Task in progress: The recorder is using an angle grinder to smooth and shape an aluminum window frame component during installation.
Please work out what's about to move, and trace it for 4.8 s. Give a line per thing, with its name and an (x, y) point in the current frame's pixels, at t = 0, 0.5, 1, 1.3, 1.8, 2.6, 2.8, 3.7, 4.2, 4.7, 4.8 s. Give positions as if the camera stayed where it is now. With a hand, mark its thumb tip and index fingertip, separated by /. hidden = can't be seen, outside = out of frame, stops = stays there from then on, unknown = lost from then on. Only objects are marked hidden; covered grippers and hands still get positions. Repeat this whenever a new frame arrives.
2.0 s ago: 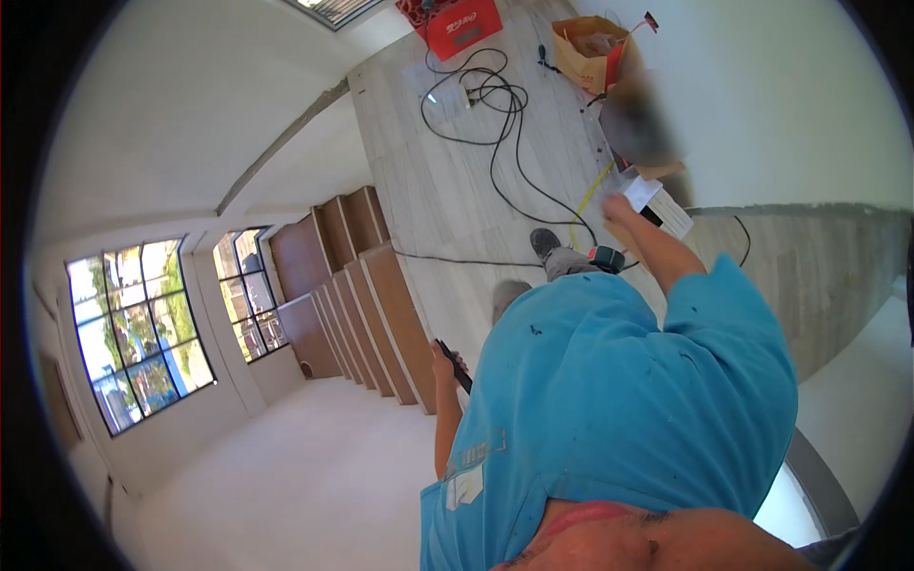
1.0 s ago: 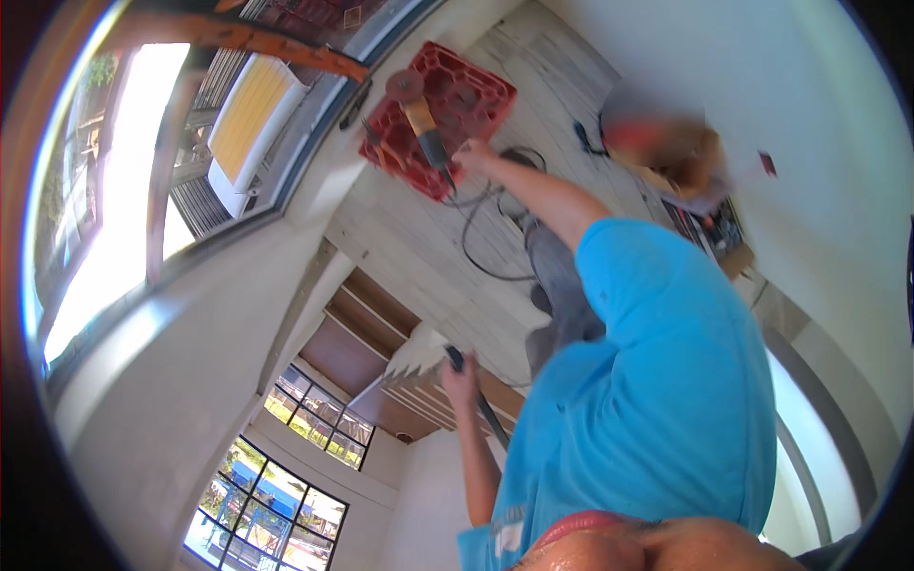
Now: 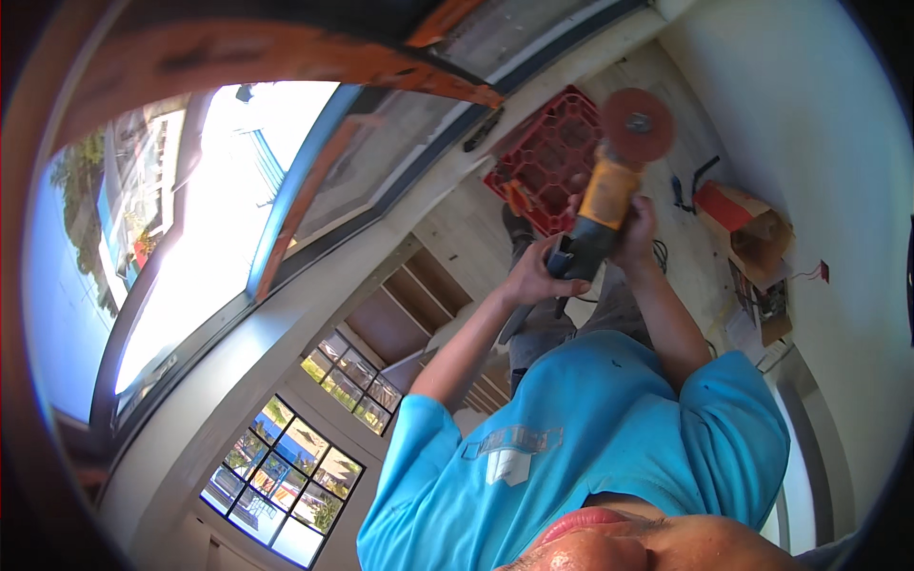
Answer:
yellow and black angle grinder: (607, 197) (642, 338) (678, 421) (716, 418) (730, 402) (617, 315) (559, 317) (451, 296) (437, 298) (437, 290) (439, 288)
long dark aluminum frame profile: (520, 314) (537, 391) (541, 428) (497, 395) (328, 298) (276, 245) (279, 235) (265, 256) (274, 241) stops
left hand: (585, 290)/(581, 256) (562, 406)/(589, 341) (586, 455)/(612, 403) (615, 461)/(640, 409) (566, 401)/(541, 331) (367, 216)/(348, 184) (361, 219)/(347, 188) (331, 234)/(345, 208) (344, 228)/(361, 200) stops
right hand: (629, 193)/(584, 180) (696, 343)/(668, 271) (725, 418)/(721, 342) (757, 405)/(746, 344) (757, 412)/(761, 347) (634, 308)/(638, 265) (568, 296)/(587, 277) (453, 299)/(469, 242) (440, 303)/(456, 245) (439, 295)/(458, 234) (445, 293)/(457, 233)

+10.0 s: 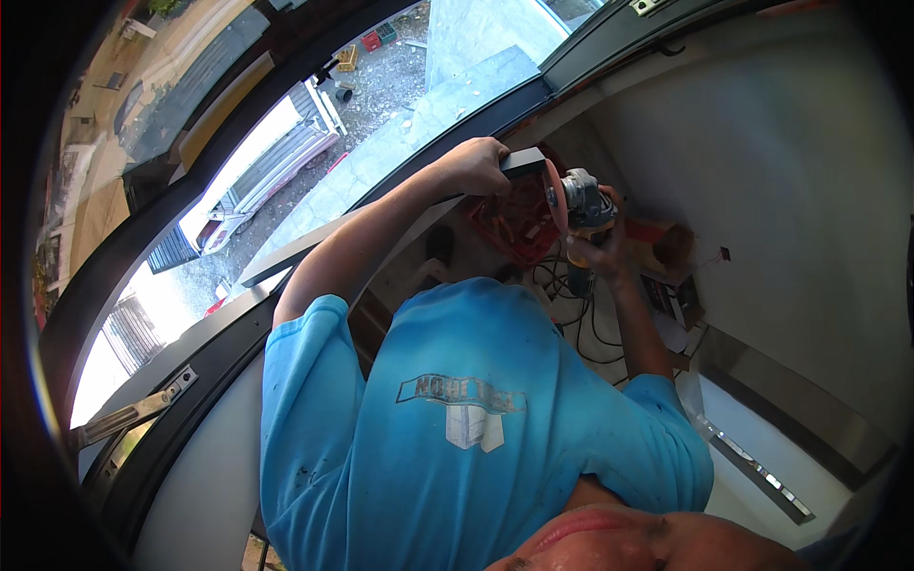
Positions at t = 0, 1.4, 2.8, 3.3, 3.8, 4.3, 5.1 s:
long dark aluminum frame profile: (364, 211) (386, 210) (385, 210) (385, 210) (384, 210) (385, 208) (369, 214)
left hand: (502, 190)/(501, 176) (501, 189)/(498, 174) (501, 193)/(498, 175) (501, 193)/(498, 175) (499, 193)/(498, 174) (501, 196)/(496, 176) (494, 201)/(481, 175)

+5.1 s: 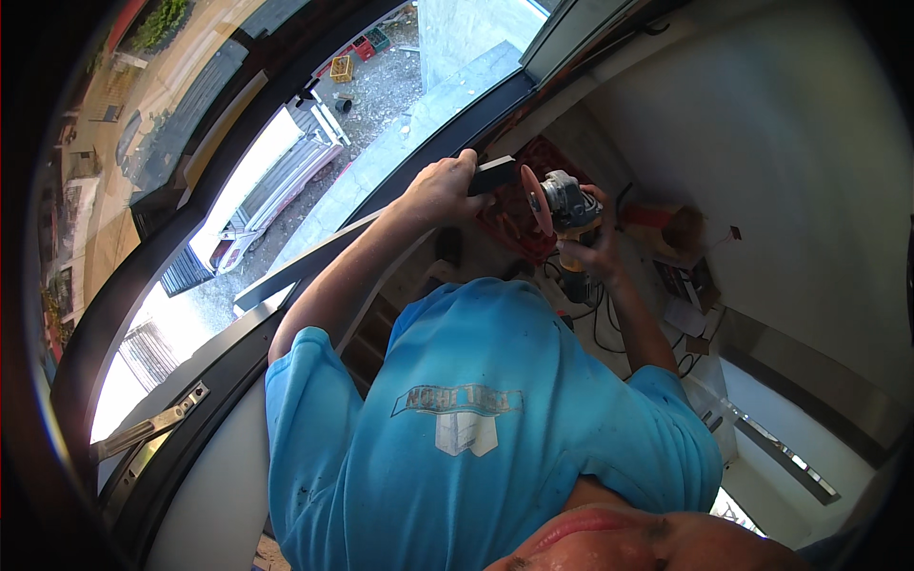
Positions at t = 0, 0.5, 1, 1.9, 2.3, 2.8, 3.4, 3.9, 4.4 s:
long dark aluminum frame profile: (364, 226) (349, 239) (344, 243) (341, 243) (339, 242) (340, 241) (338, 241) (341, 245) (342, 252)
left hand: (484, 201)/(470, 176) (478, 200)/(471, 178) (478, 201)/(470, 180) (477, 202)/(470, 185) (476, 202)/(469, 185) (475, 202)/(468, 185) (476, 202)/(468, 184) (479, 207)/(467, 191) (489, 203)/(467, 195)

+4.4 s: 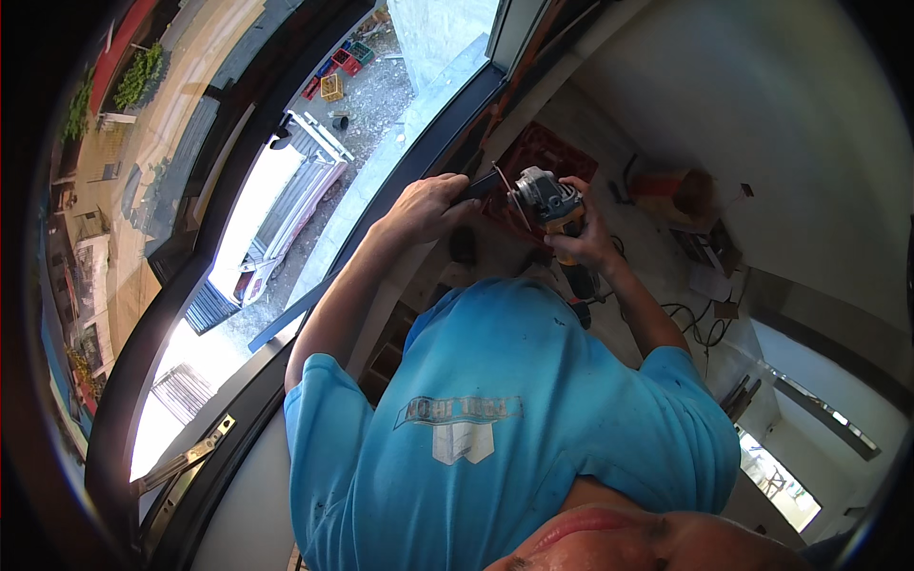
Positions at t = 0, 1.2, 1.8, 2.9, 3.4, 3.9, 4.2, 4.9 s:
yellow and black angle grinder: (558, 220) (551, 215) (548, 216) (641, 249) (568, 187) (538, 168) (540, 167) (545, 160)
long dark aluminum frame profile: (343, 276) (389, 243) (385, 236) (492, 230) (569, 279) (519, 289) (510, 291) (507, 281)
left hand: (476, 204)/(455, 199) (459, 180)/(451, 192) (454, 180)/(446, 194) (561, 191)/(545, 183) (587, 268)/(576, 241) (531, 294)/(518, 278) (525, 299)/(507, 278) (524, 291)/(506, 270)
right hand: (550, 241)/(561, 184) (540, 240)/(551, 184) (537, 240)/(548, 186) (651, 247)/(626, 231) (570, 197)/(563, 191) (537, 180)/(543, 172) (538, 182)/(551, 165) (540, 175)/(555, 155)

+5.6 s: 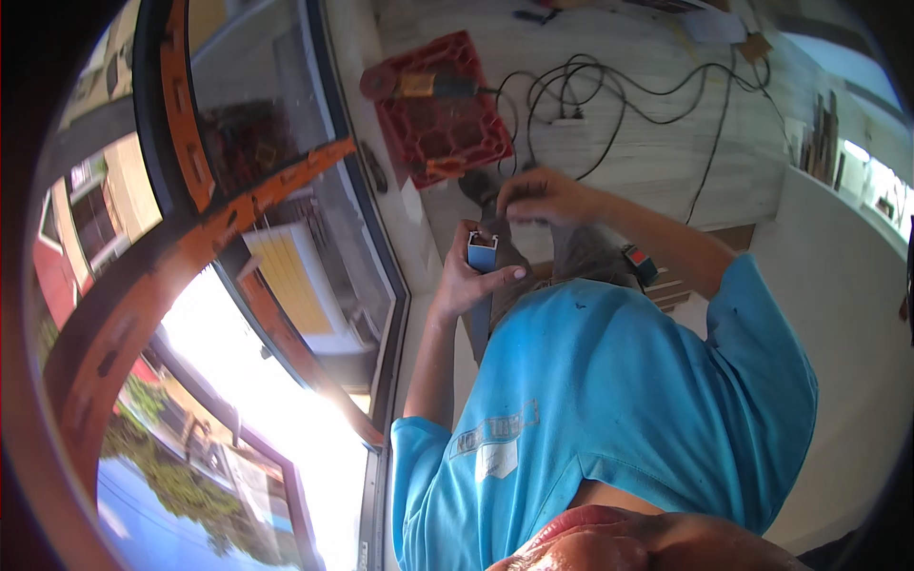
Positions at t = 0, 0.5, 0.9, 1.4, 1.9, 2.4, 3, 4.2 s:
long dark aluminum frame profile: (481, 307) (690, 263) (821, 209) (858, 157) (888, 154) hidden hidden (906, 204)
left hand: (521, 273)/(489, 239) (726, 267)/(717, 223) (817, 233)/(824, 209) (850, 193)/(856, 186) (882, 176)/(886, 172) unknown
right hand: (508, 207)/(502, 206) (757, 215)/(751, 214) (835, 231)/(833, 219) (861, 200)/(856, 200) (888, 194)/(886, 193) unknown

